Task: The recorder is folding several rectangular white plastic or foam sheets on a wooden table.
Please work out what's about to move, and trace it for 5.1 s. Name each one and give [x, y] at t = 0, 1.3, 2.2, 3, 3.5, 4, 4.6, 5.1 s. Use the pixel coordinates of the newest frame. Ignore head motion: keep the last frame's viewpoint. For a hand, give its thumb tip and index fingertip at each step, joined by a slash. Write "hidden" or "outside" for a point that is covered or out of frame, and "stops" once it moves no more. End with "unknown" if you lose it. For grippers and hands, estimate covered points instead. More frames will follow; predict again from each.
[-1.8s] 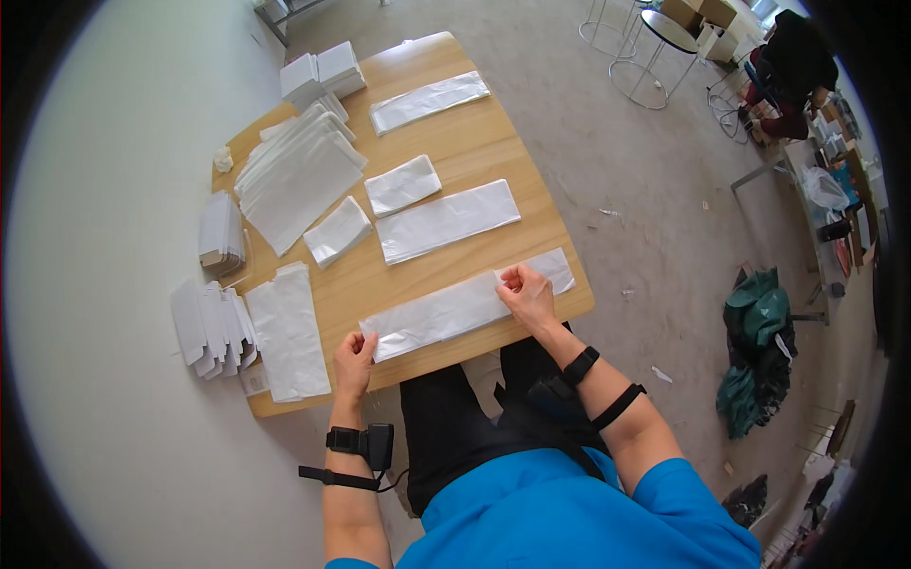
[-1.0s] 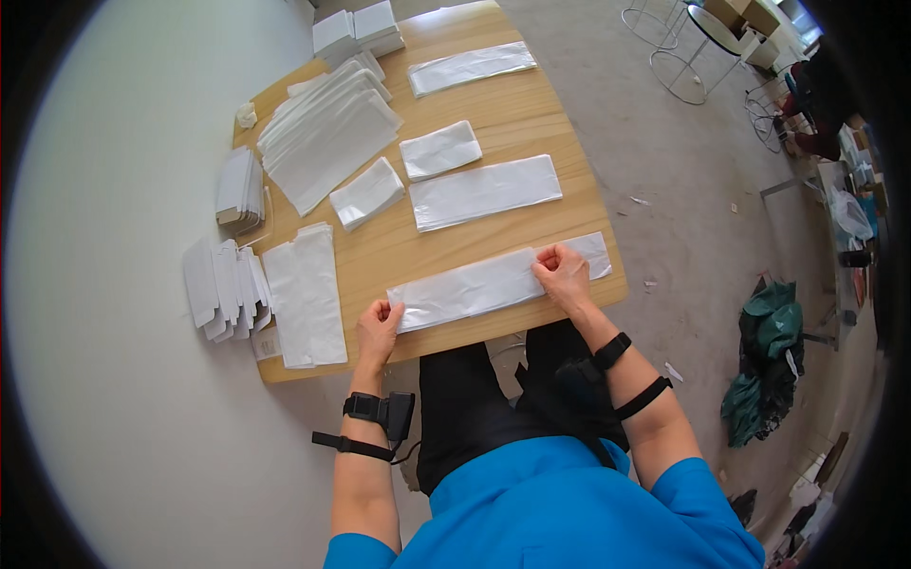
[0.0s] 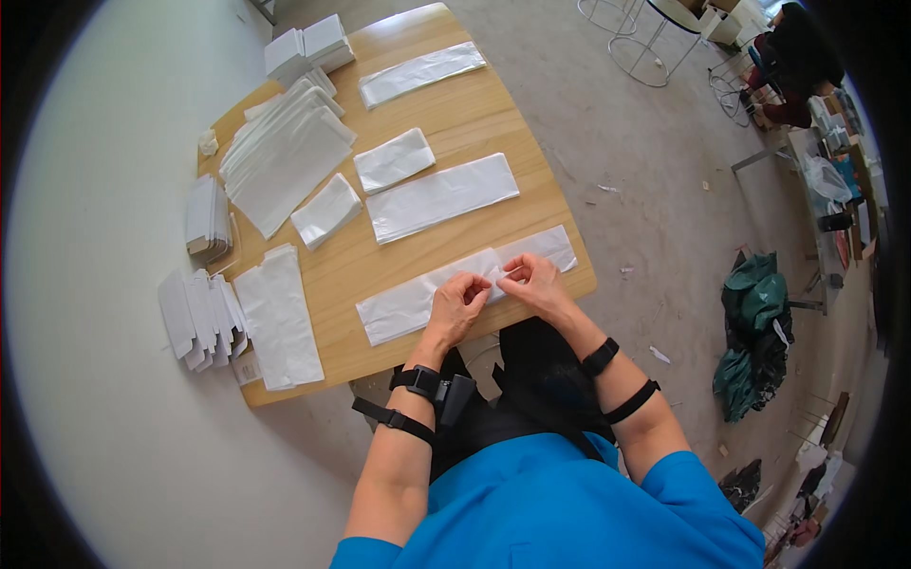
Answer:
white plastic sheet: [426, 299] [423, 298] [424, 297] [420, 298] [421, 299] [406, 300] [352, 325] [352, 325]
white plastic sheet: [549, 249] [549, 249] [549, 249] [549, 249] [549, 249] [549, 249] [513, 264] [524, 259]
left hand: [487, 293]/[486, 286] [483, 289]/[477, 290] [482, 282]/[478, 287] [475, 286]/[471, 291] [475, 286]/[471, 292] [418, 282]/[426, 286] [425, 304]/[421, 294] [508, 312]/[490, 255]
right hand: [501, 280]/[509, 271] [504, 291]/[507, 278] [505, 292]/[513, 267] [488, 273]/[492, 240] [512, 251]/[527, 219] [501, 271]/[506, 243] [539, 251]/[542, 237] [562, 247]/[576, 242]

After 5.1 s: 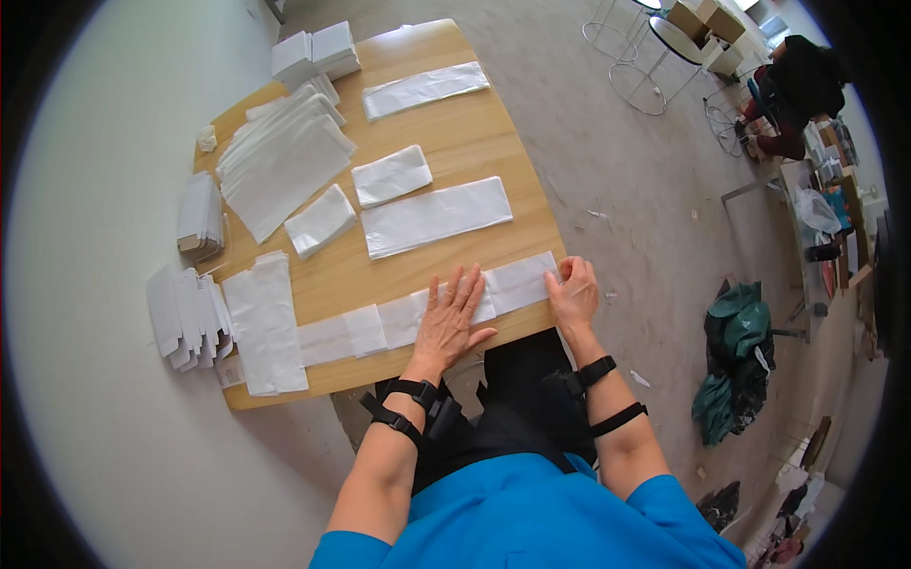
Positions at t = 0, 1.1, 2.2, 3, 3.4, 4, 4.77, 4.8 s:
white plastic sheet: [342, 336] [342, 336] [342, 336] [342, 336] [346, 333] [426, 314] [482, 295] [483, 294]
white plastic sheet: [515, 284] [469, 293] [453, 305] [449, 306] [450, 310] hidden hidden hidden
left hand: [494, 334]/[480, 277] [442, 298]/[428, 289] [423, 308]/[402, 292] [383, 316]/[380, 312] [309, 353]/[306, 358] [458, 346]/[440, 327] [440, 352]/[414, 311] [439, 352]/[414, 311]
right hand: [551, 273]/[565, 268] [450, 319]/[454, 286] [491, 284]/[499, 289] [477, 282]/[488, 289] [477, 342]/[482, 342] [476, 289]/[474, 296] [539, 261]/[540, 266] [540, 261]/[542, 265]

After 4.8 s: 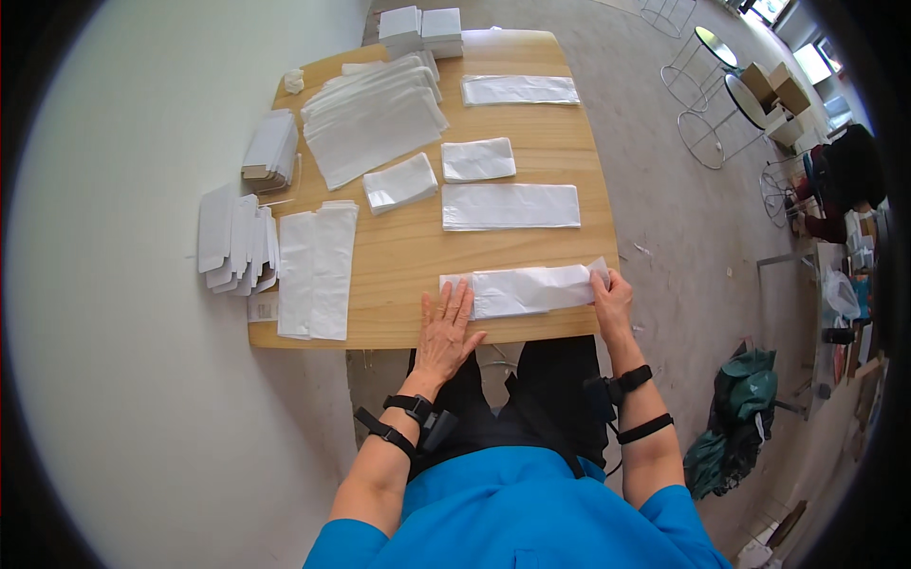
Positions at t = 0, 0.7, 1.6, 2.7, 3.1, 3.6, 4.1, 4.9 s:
white plastic sheet: [535, 290] [535, 291] [549, 289] [549, 289] [556, 287] stops
white plastic sheet: [454, 282] [454, 282] [454, 282] [459, 289] [461, 293] [489, 285] [450, 288] [450, 294]
left hand: [482, 334]/[470, 289] [482, 335]/[477, 292] [475, 331]/[466, 295] [461, 311]/[456, 309] [444, 306]/[443, 310] [497, 317]/[484, 299] [440, 307]/[439, 304] [444, 315]/[439, 305]
right hand: [593, 272]/[593, 277] [598, 273]/[605, 267] [500, 290]/[500, 280] [497, 290]/[500, 278] [497, 283]/[502, 281] [490, 288]/[488, 300] [511, 303]/[509, 277] [512, 310]/[512, 285]

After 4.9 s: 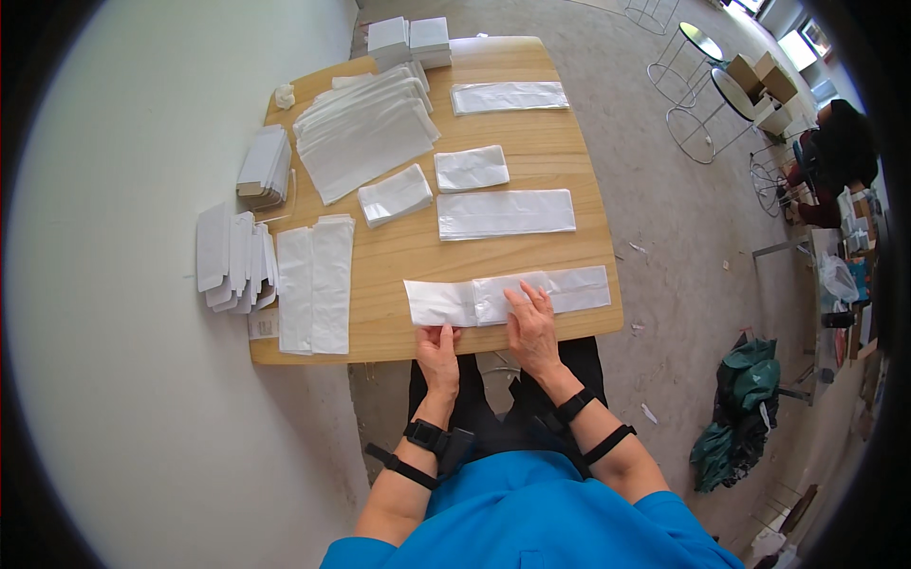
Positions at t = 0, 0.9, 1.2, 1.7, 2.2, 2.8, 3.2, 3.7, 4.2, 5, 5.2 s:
white plastic sheet: [555, 292] [545, 293] [550, 292] [561, 292] [568, 294] [568, 294] [564, 288] [547, 291] [585, 285] stops
left hand: [445, 324]/[439, 315] [452, 321]/[445, 307] [451, 322]/[446, 308] [520, 341]/[503, 292] unknown
right hand: [512, 316]/[511, 292] [483, 308]/[492, 302] [512, 298]/[514, 297] [591, 285]/[590, 287] [600, 288]/[597, 291] [601, 289]/[598, 290] [546, 294]/[547, 296] [525, 301]/[525, 297] [528, 301]/[525, 284] [545, 323]/[562, 293] [525, 323]/[522, 302]

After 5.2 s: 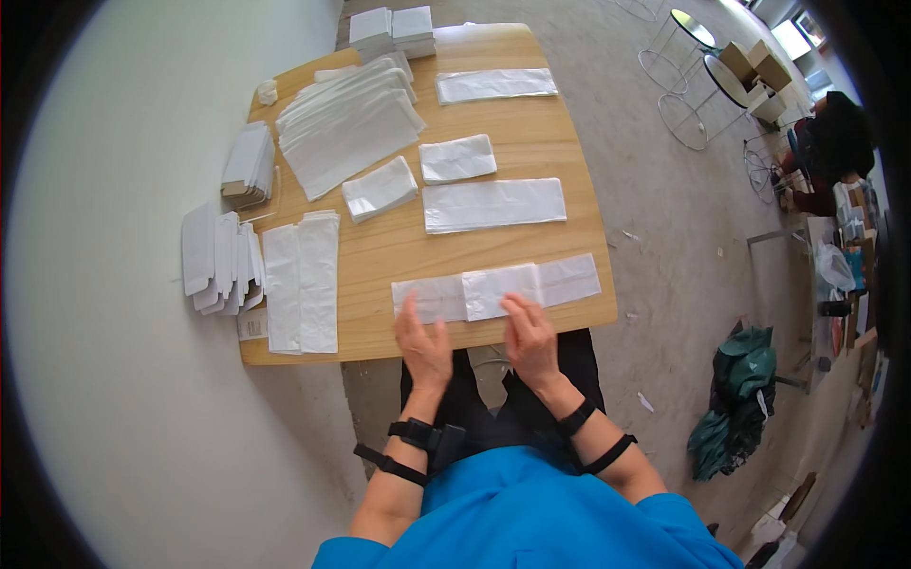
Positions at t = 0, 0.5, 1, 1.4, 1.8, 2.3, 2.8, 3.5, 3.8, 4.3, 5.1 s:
white plastic sheet: [437, 299] [438, 299] [452, 292] [489, 288] [493, 292] stops
left hand: [440, 320]/[409, 293] [406, 306]/[393, 309] [452, 299]/[433, 290] [498, 319]/[495, 307] [444, 315]/[456, 294] [455, 316]/[470, 297] [453, 328]/[472, 307] [461, 302]/[455, 301] [467, 299]/[460, 299] stops
right hand: [515, 317]/[511, 295] [481, 292]/[475, 289] [491, 279]/[493, 279] [513, 282]/[520, 268] [525, 281]/[528, 263] [529, 280]/[532, 261] [538, 283]/[550, 256] [513, 289]/[527, 282] [512, 291]/[526, 281] [516, 288]/[530, 280] [533, 288]/[543, 287]

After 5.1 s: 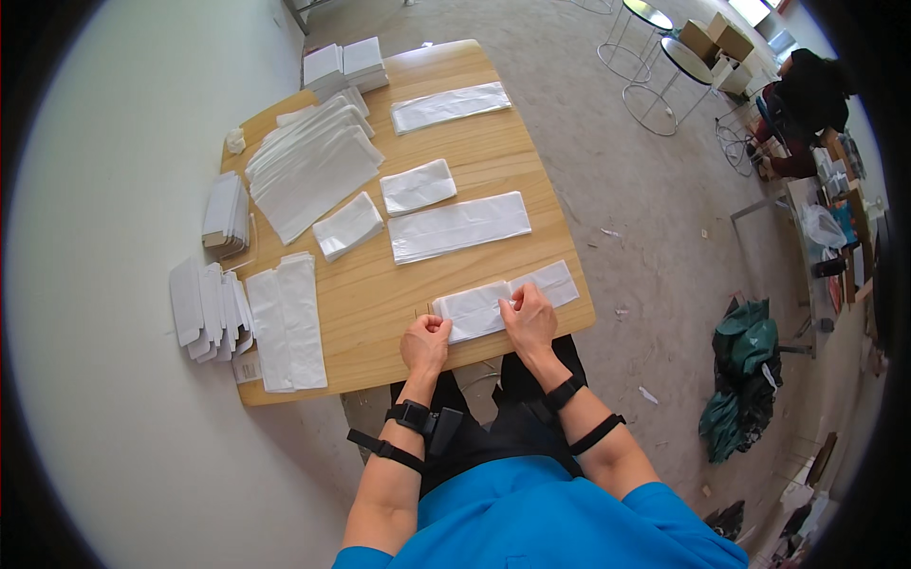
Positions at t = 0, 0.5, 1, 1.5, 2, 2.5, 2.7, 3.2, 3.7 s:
white plastic sheet: [458, 226] [458, 226] [458, 226] [463, 229] [461, 230] [453, 215] [405, 279] [433, 408] [444, 387]
left hand: [448, 320]/[441, 325] [448, 319]/[436, 323] [423, 306]/[434, 301] [406, 324]/[411, 320] [378, 246]/[386, 248] [400, 222]/[406, 224] [349, 277]/[362, 264] [363, 412]/[372, 395] [375, 395]/[382, 383]
right hand: [509, 302]/[519, 301] [495, 287]/[495, 283] [521, 273]/[516, 273] [438, 241]/[447, 233] [440, 240]/[448, 237] [454, 241]/[426, 259] [485, 243]/[450, 243] [500, 385]/[493, 382] [520, 364]/[516, 361]

